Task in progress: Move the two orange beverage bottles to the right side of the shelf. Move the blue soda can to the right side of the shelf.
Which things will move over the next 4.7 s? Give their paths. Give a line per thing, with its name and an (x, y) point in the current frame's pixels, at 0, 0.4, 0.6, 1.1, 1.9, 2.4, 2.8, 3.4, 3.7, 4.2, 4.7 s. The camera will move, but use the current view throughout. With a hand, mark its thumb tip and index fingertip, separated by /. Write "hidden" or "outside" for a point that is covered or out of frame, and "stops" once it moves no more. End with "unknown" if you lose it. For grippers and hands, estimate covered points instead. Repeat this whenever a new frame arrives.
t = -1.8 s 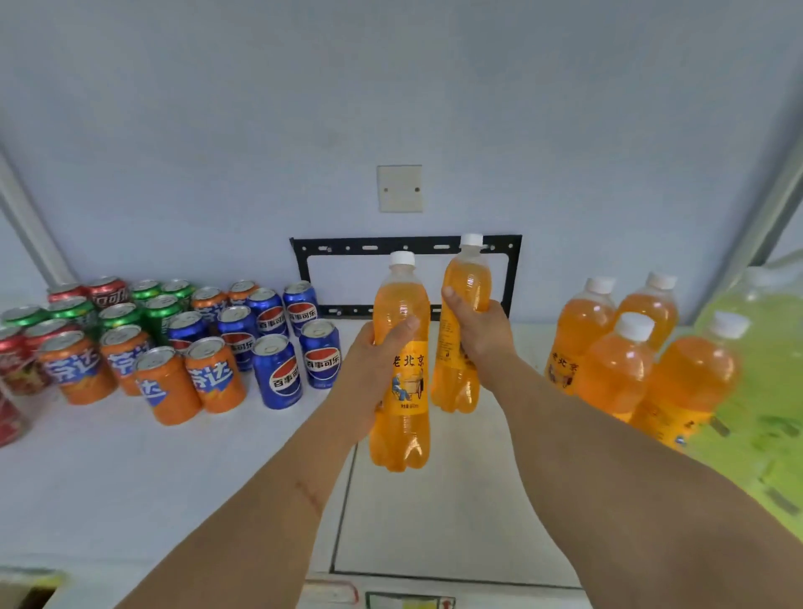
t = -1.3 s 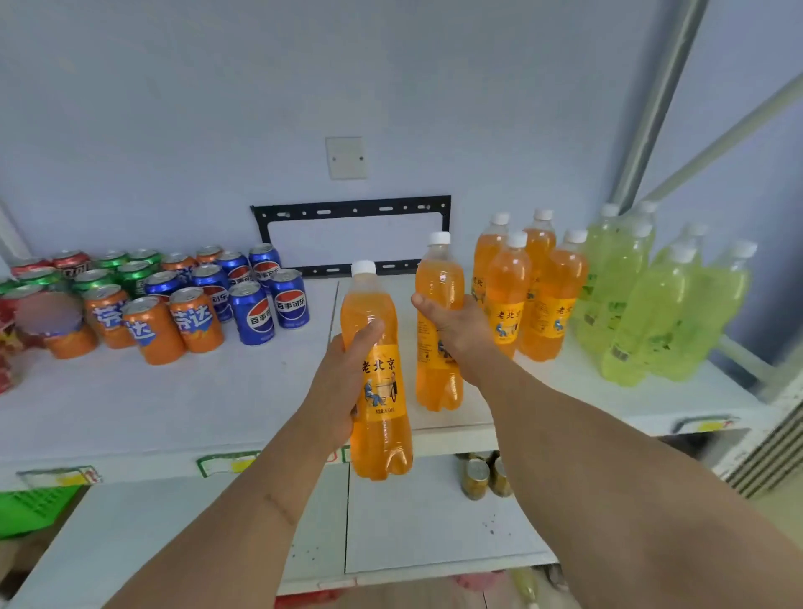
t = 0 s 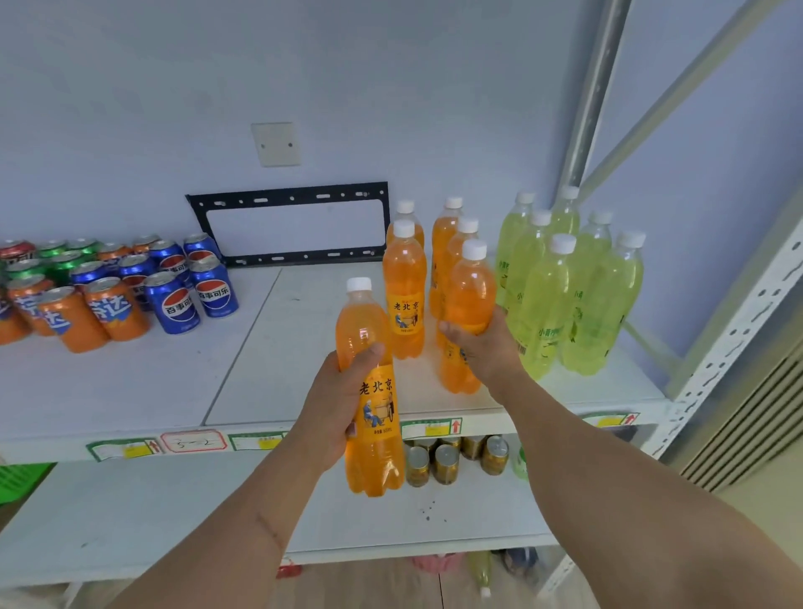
orange soda bottle: (369, 392) (394, 343) (404, 334) (410, 326) (413, 342) stops
orange soda bottle: (468, 320) (459, 336) stops
blue Pepsi can: (172, 301) (172, 301) (172, 301) (172, 301) (172, 301) (172, 301) (171, 300) (197, 306) (219, 299) (238, 306) (261, 302)
blue Pepsi can: (213, 288) (213, 288) (213, 288) (213, 288) (213, 288) (213, 288) (213, 287) (243, 283) (285, 281) (313, 284) (314, 287)
left hand: (389, 346)/(389, 354) (420, 319)/(397, 307) (429, 323)/(405, 302) (427, 327)/(405, 308) (146, 376)/(150, 362) (163, 318)/(136, 299) (186, 303)/(161, 288) (202, 292)/(196, 289) (217, 282)/(231, 285) (245, 293)/(246, 292) (273, 298)/(266, 289)
right hand: (438, 320)/(472, 302) (460, 387)/(493, 378) (468, 414)/(478, 407) (441, 423)/(446, 412) (199, 370)/(215, 353) (195, 301)/(222, 277) (195, 288)/(225, 272) (227, 278)/(254, 280) (272, 279)/(296, 273) (297, 285)/(321, 272) (313, 325)/(333, 315)

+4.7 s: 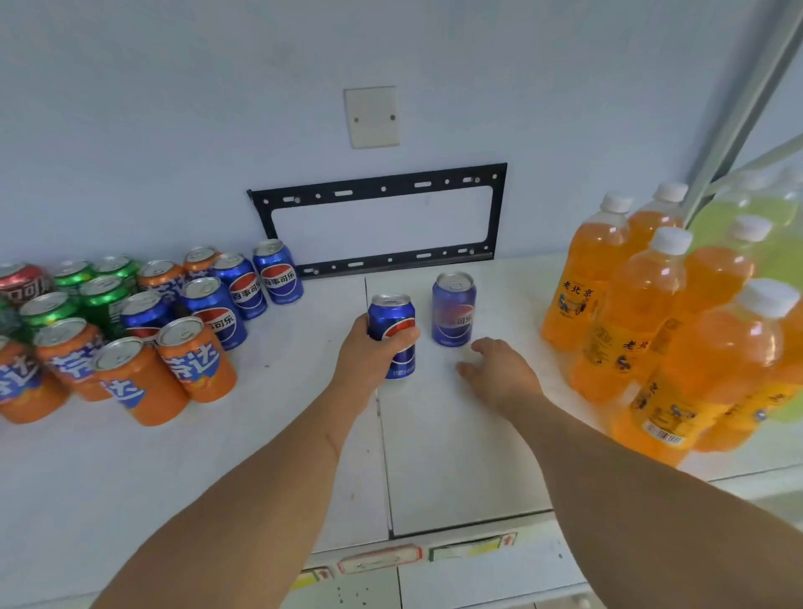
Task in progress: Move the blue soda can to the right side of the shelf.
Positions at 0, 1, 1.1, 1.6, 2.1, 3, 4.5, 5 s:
blue Pepsi can: (393, 335) (404, 316) stops
blue Pepsi can: (147, 314) (147, 314) (147, 314) (147, 314) (143, 319) (163, 264) (389, 403) (415, 387)
blue Pepsi can: (212, 313) (212, 313) (212, 313) (212, 313) (204, 301) (291, 278) (476, 364) (477, 357)
left hand: (415, 331)/(392, 316) (261, 389)/(246, 361) (222, 378)/(205, 355) (127, 279)/(106, 286) (178, 315)/(161, 319) (176, 228)/(182, 217) (415, 365)/(384, 346) (447, 365)/(416, 336)
right hand: (459, 360)/(473, 342) (332, 416)/(337, 382) (302, 396)/(310, 364) (184, 283)/(215, 290) (181, 309)/(195, 291) (275, 236)/(297, 254) (453, 355)/(480, 334) (489, 438)/(490, 410)

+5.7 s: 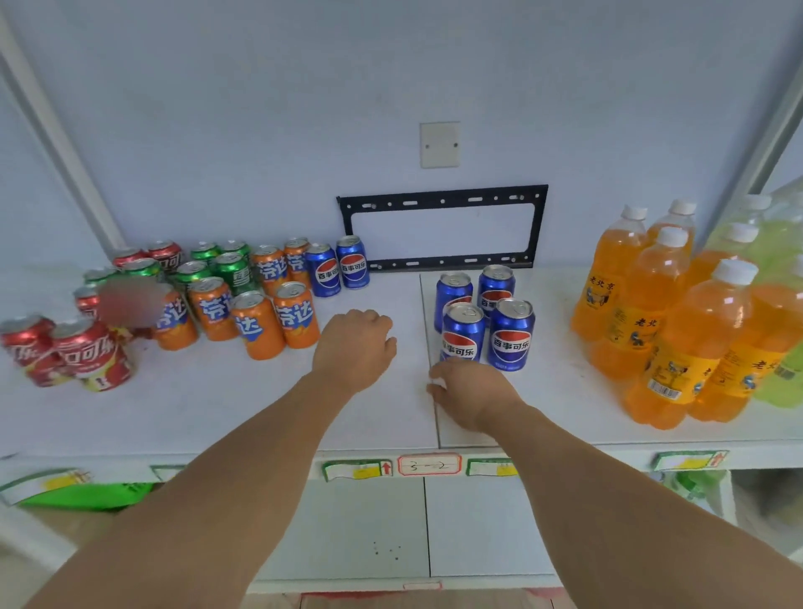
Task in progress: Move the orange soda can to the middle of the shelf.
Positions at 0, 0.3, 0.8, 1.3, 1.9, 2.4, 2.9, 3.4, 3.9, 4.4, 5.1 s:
blue Pepsi can: (322, 269) (322, 269) (322, 269) (323, 271) (326, 272) (309, 229) (299, 290) (356, 380) (431, 413) (454, 391) (473, 379)
blue Pepsi can: (353, 261) (353, 261) (353, 261) (352, 261) (361, 266) (363, 247) (360, 270) (439, 355) (537, 380) (534, 378) (530, 380)
left hand: (394, 331)/(386, 318) (301, 328)/(295, 322) (274, 263)/(271, 256) (329, 266)/(320, 252) (335, 265)/(330, 256) (312, 206)/(316, 214) (304, 263)/(317, 268) (365, 354)/(372, 350) (448, 387)/(436, 381) (479, 379)/(455, 354) (469, 398)/(440, 368)
right hand: (428, 382)/(430, 369) (342, 353)/(348, 338) (320, 269)/(329, 268) (338, 241)/(371, 239) (352, 241)/(362, 256) (352, 216)/(361, 241) (336, 244)/(360, 255) (412, 331)/(443, 326) (509, 360)/(543, 346) (506, 384)/(540, 356) (504, 438)/(511, 436)

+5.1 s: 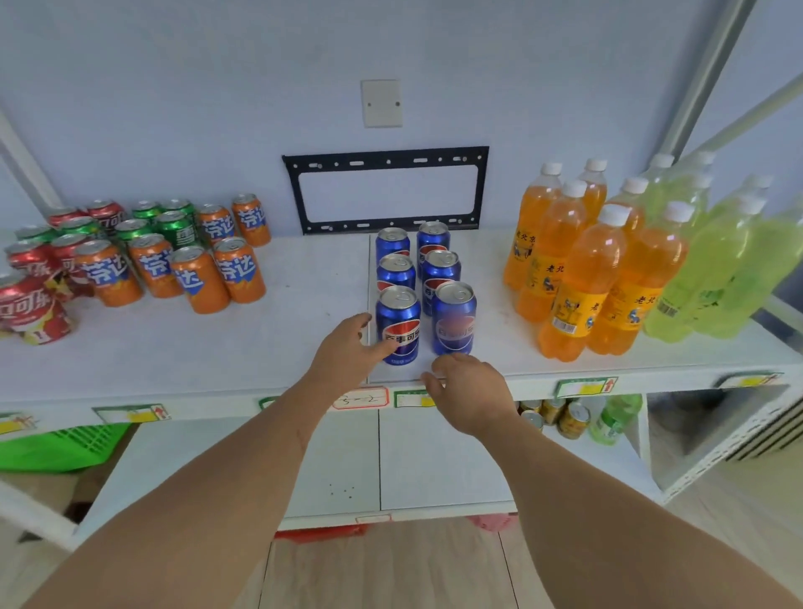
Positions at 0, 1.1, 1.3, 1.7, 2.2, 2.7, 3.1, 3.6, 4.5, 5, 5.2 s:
orange Fanta can: (199, 279) (199, 279) (198, 279) (204, 281) (225, 308) (229, 341) (227, 347) (253, 327) (265, 337) stops
orange Fanta can: (240, 270) (240, 270) (239, 270) (245, 272) (288, 290) (311, 321) (314, 317) (308, 313) stops
left hand: (396, 339)/(374, 315) (177, 290)/(153, 268) (186, 275)/(164, 264) (213, 275)/(202, 260) (209, 277)/(218, 284) (214, 308)/(234, 317) (230, 317)/(227, 317) (261, 322)/(253, 301) (130, 359)/(128, 343) (79, 299)/(57, 277) (104, 283)/(87, 269)
right hand: (424, 371)/(432, 371) (218, 288)/(248, 269) (209, 274)/(257, 245) (222, 270)/(253, 260) (275, 268)/(295, 276) (286, 302)/(326, 297) (284, 312)/(334, 291) (310, 354)/(341, 344) (183, 380)/(200, 359) (107, 273)/(136, 269) (113, 248)/(153, 243)

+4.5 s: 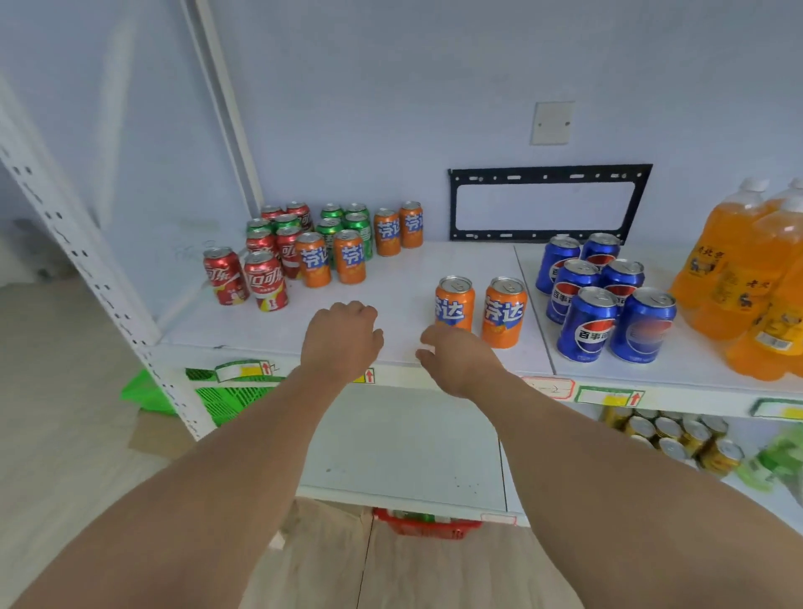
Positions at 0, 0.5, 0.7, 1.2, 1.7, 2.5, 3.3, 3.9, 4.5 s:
orange Fanta can: (314, 259) (314, 259) (314, 259) (314, 256) (341, 269) (435, 258) (447, 272) (458, 271) (458, 275)
orange Fanta can: (349, 256) (349, 256) (349, 256) (350, 257) (383, 249) (499, 264) (502, 281) (503, 275) (504, 285)
left hand: (378, 325)/(368, 313) (321, 276)/(303, 258) (327, 266)/(311, 254) (328, 253)/(302, 238) (349, 250)/(333, 249) (446, 228)/(430, 232) (464, 257)/(445, 251) (476, 264)/(463, 253) (420, 213)/(413, 215)
right hand: (419, 347)/(422, 333) (346, 257)/(359, 256) (340, 239)/(361, 237) (332, 251)/(348, 233) (374, 227)/(389, 230) (492, 245)/(513, 238) (489, 265)/(518, 248) (499, 259)/(513, 249) (447, 220)/(459, 211)

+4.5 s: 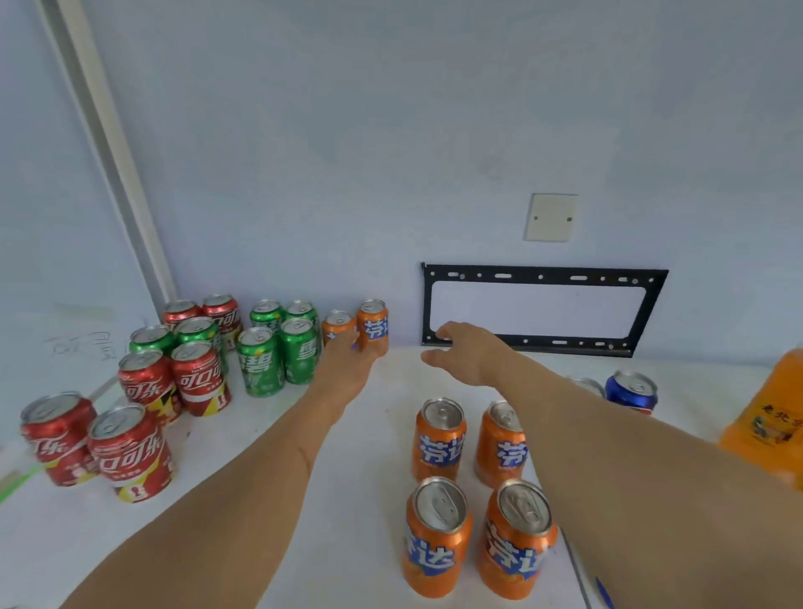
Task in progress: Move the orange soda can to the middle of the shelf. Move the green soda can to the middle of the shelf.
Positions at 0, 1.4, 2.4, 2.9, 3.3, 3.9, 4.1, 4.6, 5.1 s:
orange Fanta can: (338, 330) (366, 336) (422, 371) (429, 370) (443, 375) (435, 373) stops
orange Fanta can: (373, 325) (414, 333) (489, 376) stops
left hand: (384, 337)/(374, 335) (379, 332)/(354, 308) (442, 364)/(418, 338) (449, 369)/(432, 339) (463, 381)/(449, 353) (394, 372)/(384, 348) (333, 401)/(325, 378) (239, 378)/(229, 364) (274, 351)/(240, 342)
right hand: (422, 350)/(438, 329) (408, 326)/(426, 313) (479, 381)/(494, 345) (477, 375)/(492, 338) (487, 380)/(496, 346) (442, 383)/(448, 367) (380, 407)/(387, 376) (274, 389)/(298, 361) (282, 327)/(325, 317)

